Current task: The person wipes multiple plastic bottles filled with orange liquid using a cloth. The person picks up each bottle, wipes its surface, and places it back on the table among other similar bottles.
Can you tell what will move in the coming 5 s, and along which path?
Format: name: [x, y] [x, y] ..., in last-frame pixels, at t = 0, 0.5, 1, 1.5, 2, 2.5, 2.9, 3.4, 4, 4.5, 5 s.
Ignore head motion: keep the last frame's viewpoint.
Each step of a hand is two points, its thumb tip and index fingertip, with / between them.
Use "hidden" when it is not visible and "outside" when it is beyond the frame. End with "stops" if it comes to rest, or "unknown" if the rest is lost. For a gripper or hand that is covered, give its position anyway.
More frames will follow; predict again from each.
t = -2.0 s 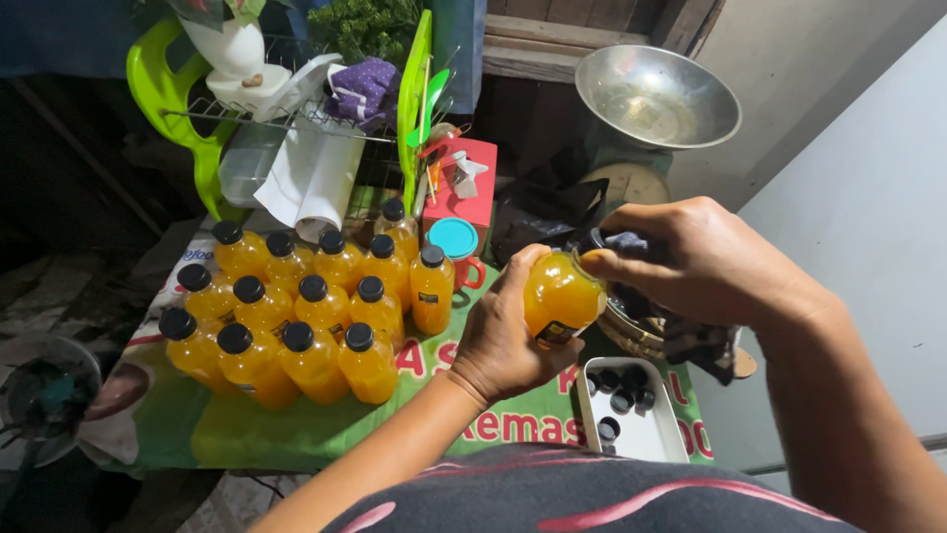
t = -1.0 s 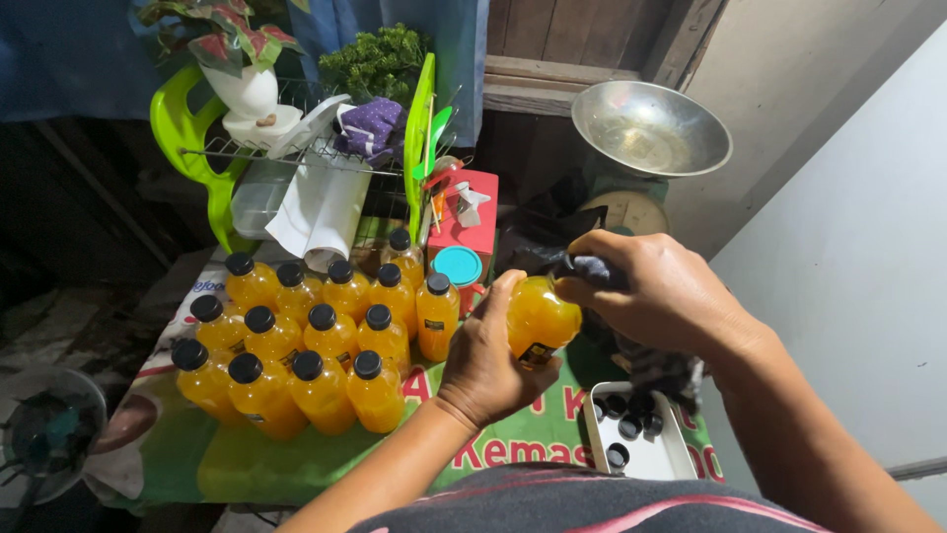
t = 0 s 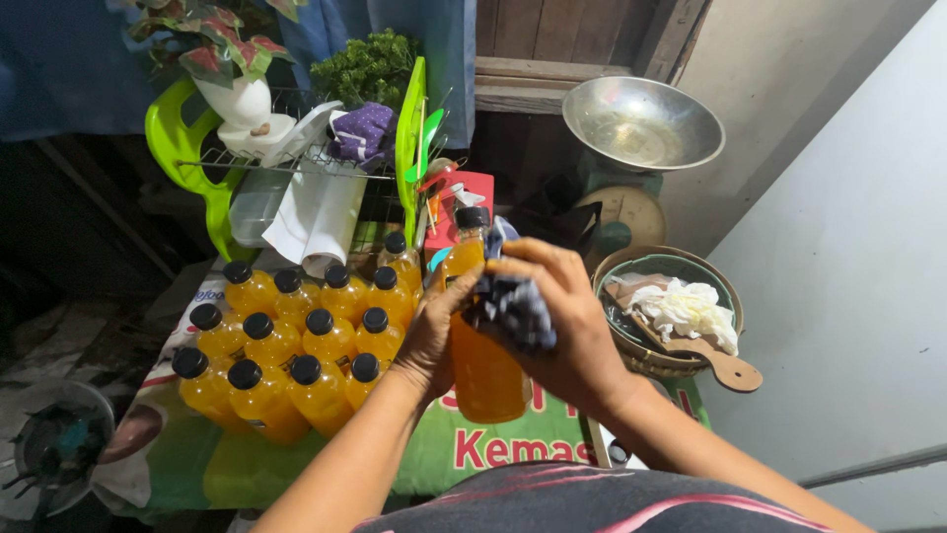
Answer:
orange juice bottle with black cap: [482, 329] [480, 307] [493, 293] [515, 257] [482, 277] [471, 301] [455, 283] [478, 317] [480, 426] [463, 428] [449, 436]
blue checkered cloth: [512, 305] [545, 318] [515, 399] [555, 370] [561, 301] [541, 255] [515, 202] [539, 276] [523, 397] [499, 368] [455, 324]
left hand: [472, 271]/[485, 249] [479, 263]/[483, 234] [501, 266]/[491, 212] [535, 271]/[499, 199] [497, 286]/[470, 225] [495, 302]/[477, 242] [480, 276]/[447, 206] [510, 345]/[491, 260] [490, 454]/[477, 388] [486, 451]/[450, 374] [462, 348]/[435, 312]
right hand: [486, 330]/[497, 266] [509, 337]/[528, 289] [520, 334]/[479, 354] [567, 319]/[519, 317] [529, 315]/[519, 282] [510, 244]/[507, 243] [494, 185]/[486, 189] [545, 227]/[489, 250] [496, 401]/[501, 404] [503, 366]/[496, 354] [493, 330]/[484, 333]

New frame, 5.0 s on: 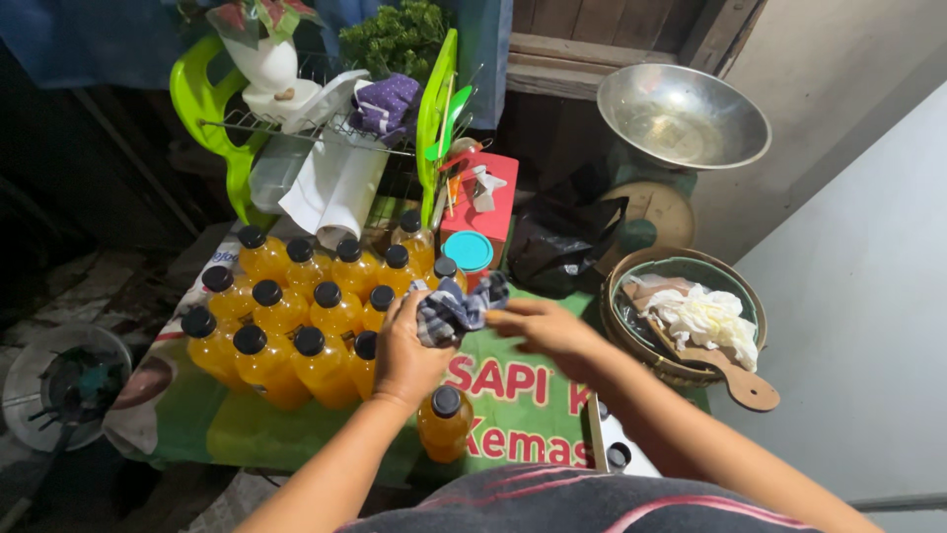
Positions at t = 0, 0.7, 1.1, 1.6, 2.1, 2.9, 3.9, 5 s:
blue checkered cloth: [456, 308] [419, 294] [424, 294] [420, 289] [410, 299] [383, 286] [391, 301] [396, 302]
crumpled white tissue: [706, 318] [691, 311] [712, 287] [651, 279] [490, 367] [443, 360] [437, 351] [427, 353]
left hand: [459, 333]/[435, 293] [427, 319]/[392, 281] [435, 315]/[397, 279] [431, 312]/[393, 276] [418, 320]/[383, 283] [390, 306]/[355, 268] [396, 322]/[365, 282] [386, 327]/[375, 279]
right hand: [494, 317]/[486, 320] [709, 303]/[722, 294] [740, 293]/[743, 269] [667, 274]/[665, 256] [502, 371]/[499, 351] [458, 388]/[453, 369] [464, 370]/[457, 360] [456, 377]/[449, 364]

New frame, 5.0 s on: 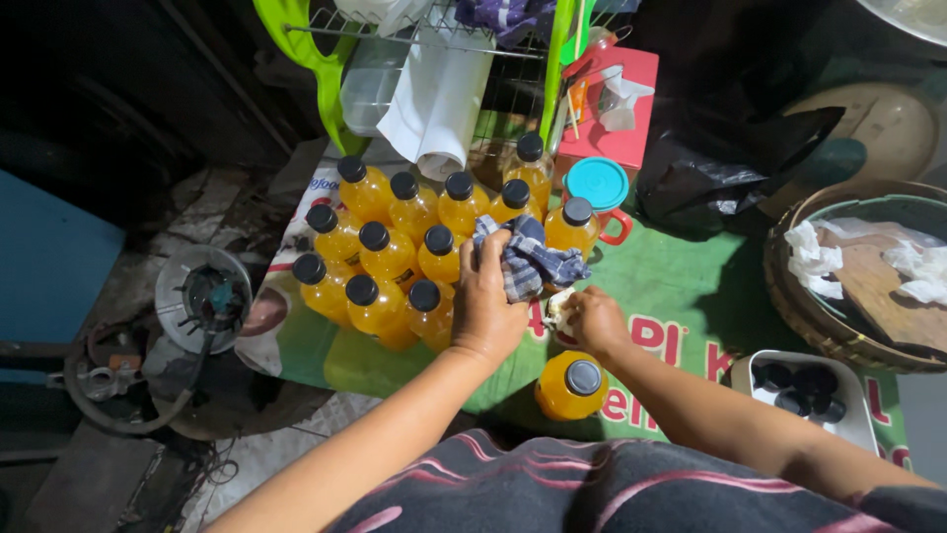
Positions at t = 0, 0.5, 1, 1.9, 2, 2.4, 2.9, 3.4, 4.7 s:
blue checkered cloth: [531, 258] [528, 262] [530, 260] [533, 261] [532, 261] [534, 260] [530, 261] [528, 252] [728, 296]
crumpled white tissue: [559, 311] [592, 322] [584, 310] [568, 306] [569, 306] [576, 305] [570, 297] [553, 306] outside
left hand: [519, 286]/[506, 232] [519, 294]/[503, 236] [522, 292]/[504, 235] [522, 291]/[509, 233] [523, 289]/[509, 234] [522, 290]/[510, 234] [519, 290]/[508, 233] [527, 278]/[499, 226] [691, 379]/[664, 244]
right hand: [574, 324]/[566, 310] [602, 326]/[581, 319] [579, 309]/[579, 311] [573, 325]/[565, 312] [576, 322]/[569, 309] [588, 320]/[580, 307] [573, 301]/[571, 298] [568, 319]/[563, 307] [757, 246]/[712, 251]

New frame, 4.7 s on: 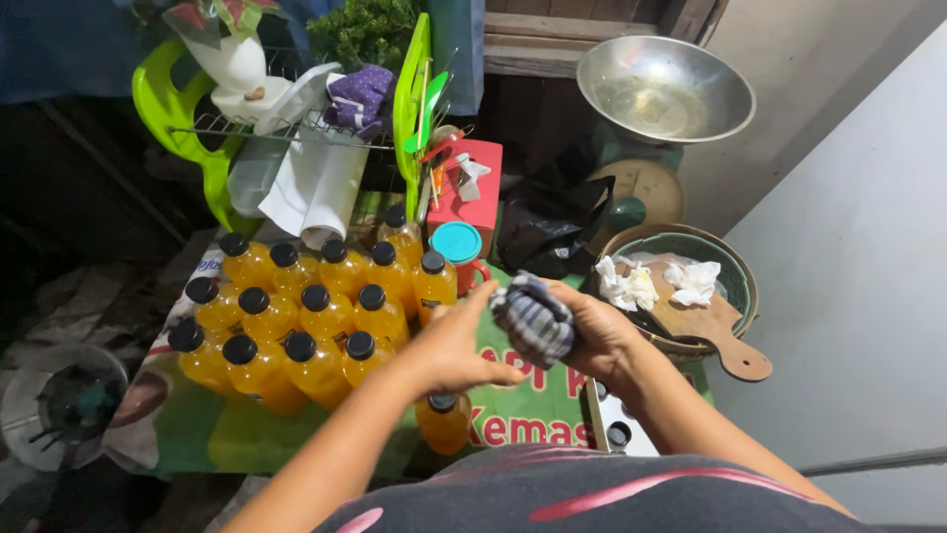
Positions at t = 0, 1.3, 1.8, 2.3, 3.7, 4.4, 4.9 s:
orange juice bottle with black cap: [444, 420] [525, 370] [488, 307] [476, 265] [488, 299] [503, 295] [488, 268]
blue checkered cloth: [534, 318] [546, 283] [574, 292] [527, 307] [551, 324] [537, 380] [548, 355]
left hand: [512, 386]/[488, 284] [526, 401]/[549, 320] [493, 278]/[498, 246] [482, 209]/[490, 203] [520, 260]/[506, 229] [530, 276]/[517, 217] [552, 296]/[485, 223]
right hand: [545, 278]/[521, 285] [546, 280]/[541, 269] [588, 262]/[578, 255] [507, 317]/[520, 258] [540, 254]/[531, 286] [531, 312]/[486, 327] [549, 296]/[520, 304]

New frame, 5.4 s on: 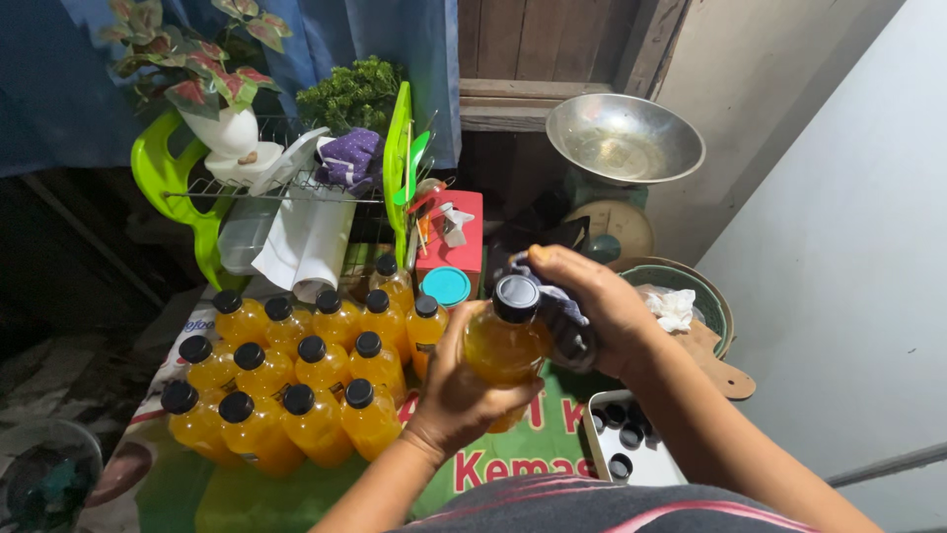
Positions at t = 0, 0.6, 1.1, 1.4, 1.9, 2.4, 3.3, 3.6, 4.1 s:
orange juice bottle with black cap: [505, 346] [496, 345] [499, 351] [499, 343] [518, 326] [494, 309] [498, 350] [492, 348] [497, 357]
blue checkered cloth: [561, 317] [556, 329] [561, 350] [546, 393] [551, 432] [562, 389] [557, 368] [549, 346] [546, 327]
left hand: [540, 383]/[505, 312] [525, 383]/[497, 315] [532, 392]/[504, 320] [535, 388]/[515, 322] [542, 368]/[523, 280] [523, 325]/[481, 271] [515, 387]/[495, 311] [512, 384]/[495, 308] [510, 391]/[498, 316]
right hand: [543, 252]/[520, 265] [541, 268]/[525, 276] [538, 287]/[519, 315] [520, 333]/[504, 366] [573, 336]/[492, 371] [573, 321]/[535, 333] [529, 305]/[510, 308] [529, 286]/[511, 297] [532, 269]/[515, 281]

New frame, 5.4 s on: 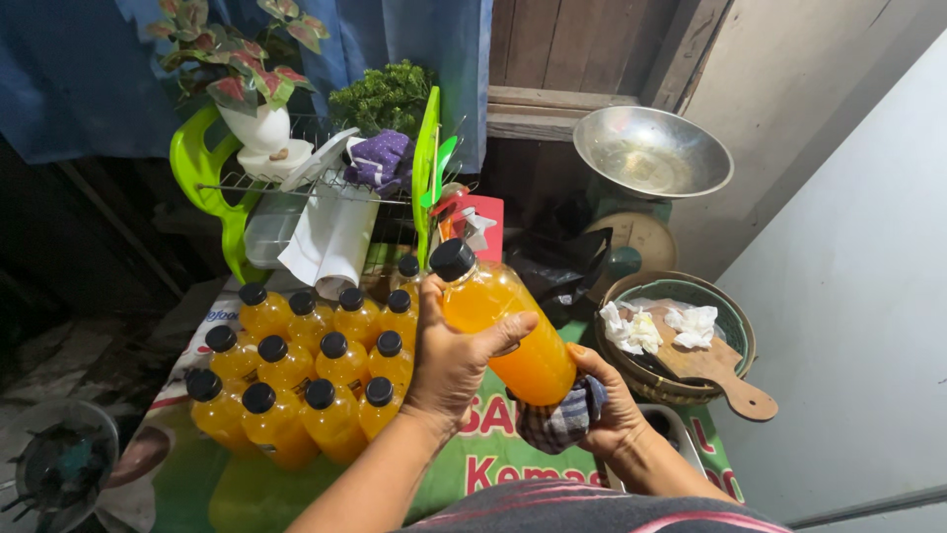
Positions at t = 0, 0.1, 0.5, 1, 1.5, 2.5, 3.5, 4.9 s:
orange juice bottle with black cap: [503, 326] [502, 328] [504, 362] [508, 364] [502, 361] [493, 347] [482, 389] [459, 399]
blue checkered cloth: [562, 416] [564, 416] [558, 337] [563, 383] [559, 358] [550, 352] [568, 392] [559, 447]
left hand: [526, 320]/[477, 274] [527, 334]/[484, 282] [532, 391]/[511, 319] [534, 386]/[514, 315] [528, 379]/[506, 318] [519, 358]/[494, 299] [511, 403]/[480, 346] [486, 386]/[461, 365]
right hand: [578, 350]/[542, 353] [563, 342]/[530, 359] [573, 266]/[530, 278] [540, 313]/[520, 345] [547, 289]/[533, 317] [545, 318]/[531, 309] [550, 345]/[550, 366] [523, 425]/[534, 425]

